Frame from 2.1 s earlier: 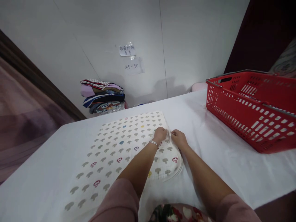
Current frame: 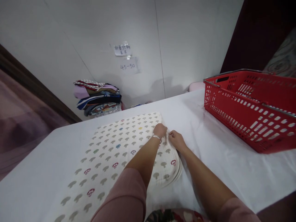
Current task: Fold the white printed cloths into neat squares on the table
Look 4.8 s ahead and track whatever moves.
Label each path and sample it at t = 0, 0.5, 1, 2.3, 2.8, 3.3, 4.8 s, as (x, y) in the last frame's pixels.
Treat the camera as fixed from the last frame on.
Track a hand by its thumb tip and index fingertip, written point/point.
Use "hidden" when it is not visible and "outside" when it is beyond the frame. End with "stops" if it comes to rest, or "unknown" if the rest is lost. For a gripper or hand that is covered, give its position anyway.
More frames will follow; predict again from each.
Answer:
left hand: (165, 128)/(164, 129) (163, 125)/(162, 124) (162, 124)/(162, 124) (161, 121)/(161, 120) (158, 118)/(158, 117) (160, 115)/(160, 116) (159, 145)/(159, 135)

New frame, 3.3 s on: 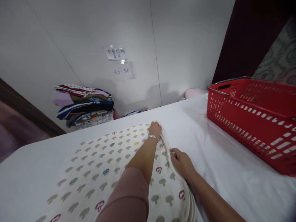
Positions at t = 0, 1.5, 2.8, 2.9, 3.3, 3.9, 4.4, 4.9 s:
white mushroom-print cloth: (115, 176) (116, 182) (111, 191) (111, 191) (114, 188) (117, 189) (112, 200) (113, 198)
left hand: (159, 126)/(160, 127) (162, 167)/(160, 152) outside outside outside outside outside outside
right hand: (172, 155)/(169, 152) (174, 157)/(170, 154) (179, 179)/(174, 170) (178, 185)/(173, 176) (168, 174)/(165, 161) (175, 186)/(172, 171) outside/(183, 218) (192, 213)/(178, 199)

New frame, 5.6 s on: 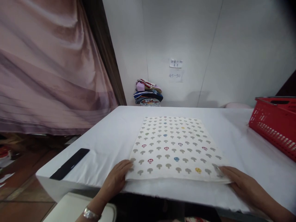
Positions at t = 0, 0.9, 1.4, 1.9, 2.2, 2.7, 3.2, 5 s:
white mushroom-print cloth: (173, 144) (174, 132) stops
left hand: (123, 176)/(134, 166) (139, 126)/(139, 129) (146, 115)/(145, 117) unknown
right hand: (229, 182)/(218, 171) (215, 132)/(213, 133) (196, 118)/(197, 119) (194, 116)/(194, 118) (193, 117)/(194, 118) (186, 118)/(185, 116) (186, 117)/(186, 117) (211, 138)/(213, 136)

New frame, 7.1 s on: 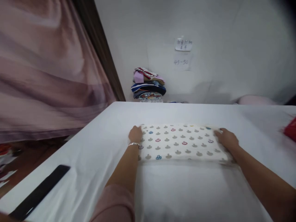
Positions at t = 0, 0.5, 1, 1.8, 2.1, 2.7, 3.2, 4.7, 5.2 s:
white mushroom-print cloth: (179, 142) (177, 143) (178, 143) (178, 143) (178, 143) (178, 142) (180, 143) (181, 153) (175, 146)
left hand: (140, 127)/(139, 130) (150, 127)/(147, 122) (152, 128)/(149, 124) (151, 128)/(149, 124) (151, 128)/(149, 124) (151, 127)/(149, 124) (151, 128)/(150, 124) (139, 126)/(134, 125) (142, 123)/(136, 124)
right hand: (215, 131)/(219, 130) (204, 129)/(205, 122) (202, 129)/(203, 124) (210, 127)/(208, 123) (210, 129)/(207, 129) (208, 127)/(210, 127) (212, 130)/(215, 129) (227, 161)/(228, 152) (217, 155)/(217, 150)

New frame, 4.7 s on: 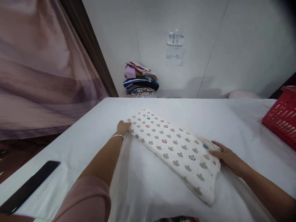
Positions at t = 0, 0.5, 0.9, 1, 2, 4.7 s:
white mushroom-print cloth: (170, 144) (164, 138) (160, 139) (159, 142) (161, 143) (161, 143)
right hand: (209, 149)/(212, 141) (201, 144)/(202, 140) (198, 151)/(199, 144) (197, 156)/(199, 146) (190, 144)/(186, 141) (189, 149)/(184, 145)

